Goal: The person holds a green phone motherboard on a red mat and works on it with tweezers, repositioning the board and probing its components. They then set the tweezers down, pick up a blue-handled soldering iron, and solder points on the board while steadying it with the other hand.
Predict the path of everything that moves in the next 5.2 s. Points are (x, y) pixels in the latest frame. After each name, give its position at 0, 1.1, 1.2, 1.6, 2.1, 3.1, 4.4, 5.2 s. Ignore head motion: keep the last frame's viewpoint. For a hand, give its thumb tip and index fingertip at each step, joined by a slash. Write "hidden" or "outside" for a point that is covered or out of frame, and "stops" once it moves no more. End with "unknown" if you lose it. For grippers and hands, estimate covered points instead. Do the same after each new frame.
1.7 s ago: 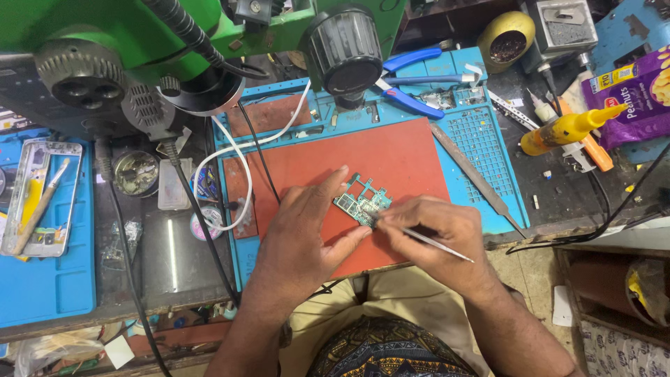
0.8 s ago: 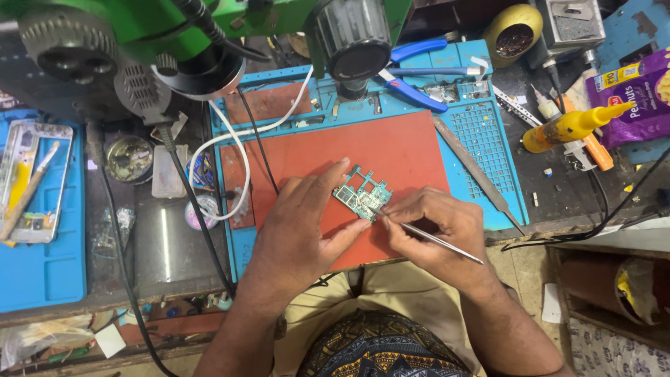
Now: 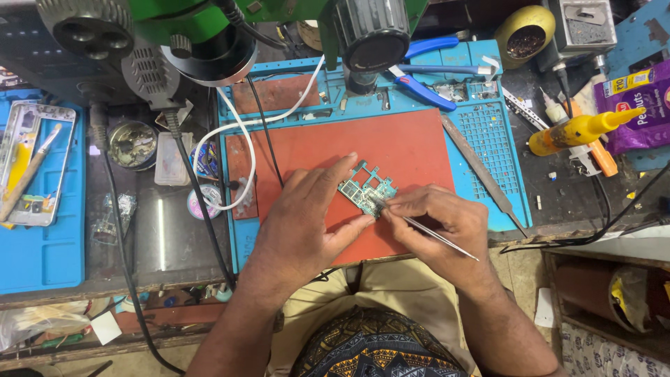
green phone motherboard: (366, 190) (365, 198) (365, 198) (361, 200) (361, 205) (357, 210) (353, 208) (352, 207)
silver metal tweezers: (427, 231) (432, 180) (431, 180) (431, 188) (434, 190) (437, 196) (427, 195) (424, 197)
left hand: (368, 227)/(351, 155) (368, 228)/(351, 156) (365, 225)/(355, 158) (364, 226)/(356, 160) (371, 241)/(357, 155) (369, 251)/(337, 142) (368, 245)/(338, 143) (368, 244)/(338, 142)
right hand: (391, 217)/(398, 212) (393, 197)/(397, 188) (393, 192)/(397, 186) (381, 200)/(389, 194) (387, 193)/(392, 187) (394, 198)/(396, 183) (388, 198)/(386, 189) (385, 202)/(381, 194)

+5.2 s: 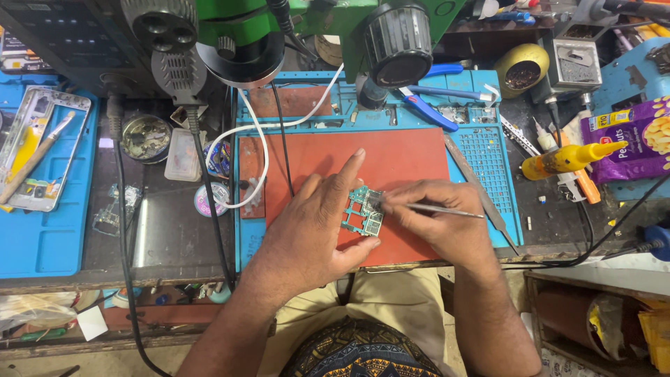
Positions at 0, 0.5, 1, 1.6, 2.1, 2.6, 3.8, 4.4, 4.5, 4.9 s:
green phone motherboard: (364, 210) (364, 211) (365, 211) (368, 215) (375, 211) (380, 211) (376, 212) stops
silver metal tweezers: (429, 207) (429, 203) (429, 201) (446, 195) (441, 226) (444, 225) (438, 225) (433, 230) (436, 223) (435, 223)
right hand: (392, 210)/(389, 201) (393, 205)/(390, 194) (390, 203)/(388, 194) (412, 191)/(412, 183) (403, 220)/(405, 215) (408, 218)/(412, 214) (408, 223)/(406, 215) (407, 226)/(401, 217) stops

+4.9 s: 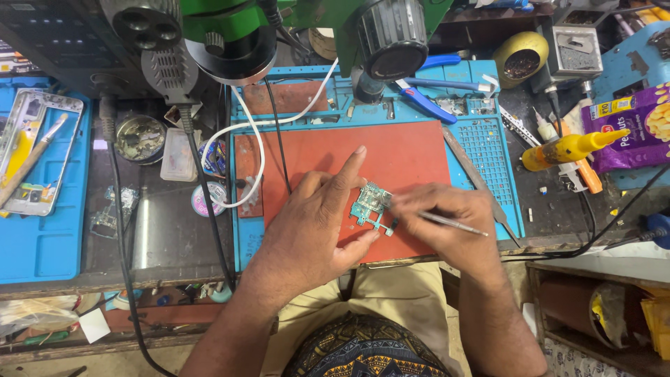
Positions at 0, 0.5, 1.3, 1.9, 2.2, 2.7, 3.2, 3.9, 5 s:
silver metal tweezers: (434, 218) (431, 220) (428, 222) (427, 219) (429, 209) (426, 216) (427, 204) (423, 216) (427, 218)
right hand: (404, 218)/(401, 207) (403, 222)/(397, 213) (394, 226)/(391, 215) (395, 223)/(390, 212) (399, 211)/(397, 201) (394, 220)/(390, 209) (397, 206)/(395, 196) (393, 223)/(389, 210) (395, 223)/(392, 211)

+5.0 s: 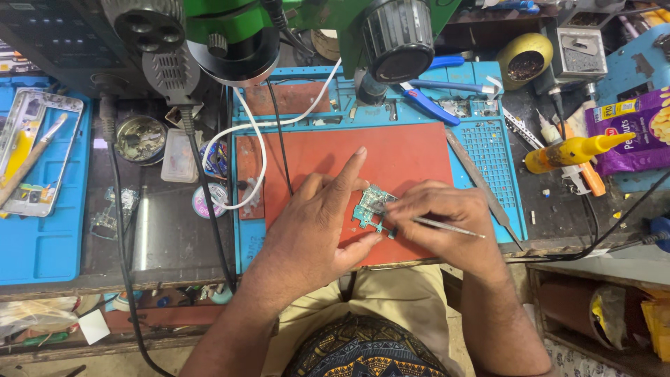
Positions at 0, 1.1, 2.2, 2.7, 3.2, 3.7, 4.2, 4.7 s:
green phone motherboard: (376, 210) (376, 209) (365, 193) stops
silver metal tweezers: (430, 222) (440, 217) (448, 225) (430, 230) (432, 218) (437, 222) (430, 232) (427, 233)
left hand: (376, 243)/(357, 148) (378, 243)/(358, 146) (385, 224)/(336, 135) (366, 230)/(345, 144) (351, 222)/(345, 143) (352, 220)/(341, 144) (352, 220)/(340, 145) (343, 222)/(338, 146)
right hand: (398, 226)/(395, 215) (409, 216)/(406, 207) (414, 216)/(416, 211) (392, 222)/(396, 216) (401, 219)/(400, 213) (406, 219)/(403, 211) (398, 233)/(394, 224) (392, 233)/(390, 224)

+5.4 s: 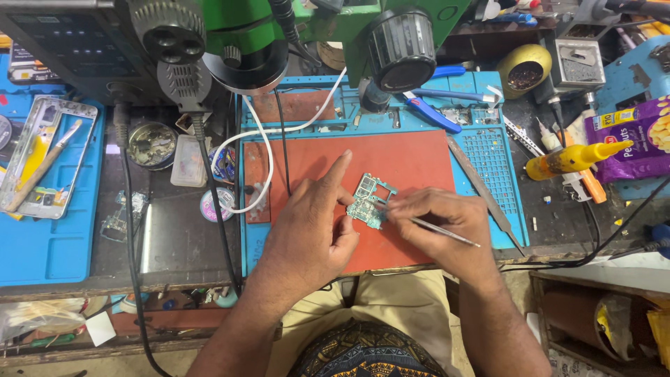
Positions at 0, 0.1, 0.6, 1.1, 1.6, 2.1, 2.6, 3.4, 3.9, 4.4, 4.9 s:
green phone motherboard: (371, 201) (370, 201) (370, 200) (370, 200) (370, 200) (370, 200) (369, 200) (370, 200) (369, 195) (384, 194) (410, 201)
silver metal tweezers: (428, 225) (424, 235) (424, 229) (423, 230) (417, 238) (419, 233) (415, 231) (422, 223) (430, 225) (466, 208) (435, 173)
left hand: (345, 225)/(343, 152) (347, 225)/(343, 151) (347, 223)/(342, 150) (346, 224)/(341, 151) (347, 223)/(342, 151) (347, 225)/(342, 152) (346, 224)/(341, 152) (346, 224)/(342, 150) (359, 229)/(344, 153) (373, 229)/(361, 148) (401, 234)/(387, 150)
right hand: (397, 223)/(396, 214) (391, 236)/(389, 227) (393, 226)/(391, 217) (393, 227)/(390, 216) (387, 238)/(384, 226) (389, 231)/(386, 218) (389, 232)/(387, 219) (394, 222)/(389, 211) (400, 227)/(399, 217) (452, 202)/(454, 188) (485, 194)/(503, 173)

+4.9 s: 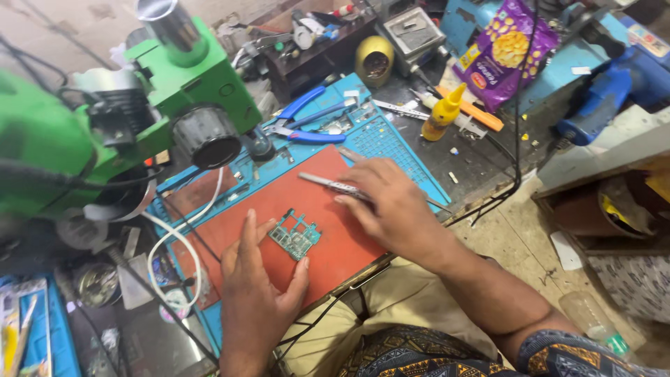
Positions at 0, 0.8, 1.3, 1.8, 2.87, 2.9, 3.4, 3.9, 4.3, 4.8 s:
green phone motherboard: (294, 236) (299, 243) (286, 251) (273, 260) (254, 266) (254, 266) (253, 266) (259, 265) (261, 266) (267, 266)
small beige cloth: (450, 80) (456, 71) (464, 156) (334, 237) hidden hidden hidden hidden hidden hidden
left hand: (305, 264)/(246, 210) (309, 271)/(248, 214) (302, 276)/(241, 221) (286, 285)/(234, 227) (275, 288)/(219, 230) (274, 288)/(219, 230) (276, 289)/(221, 230) (278, 287)/(221, 231) stops
right hand: (343, 201)/(345, 179) (463, 73)/(459, 60) (474, 159)/(463, 159) (328, 268)/(313, 248) (280, 276)/(271, 265) (282, 277)/(274, 267) (286, 274)/(276, 266) (291, 280)/(282, 275) (292, 267)/(282, 260) (288, 277)/(282, 270)

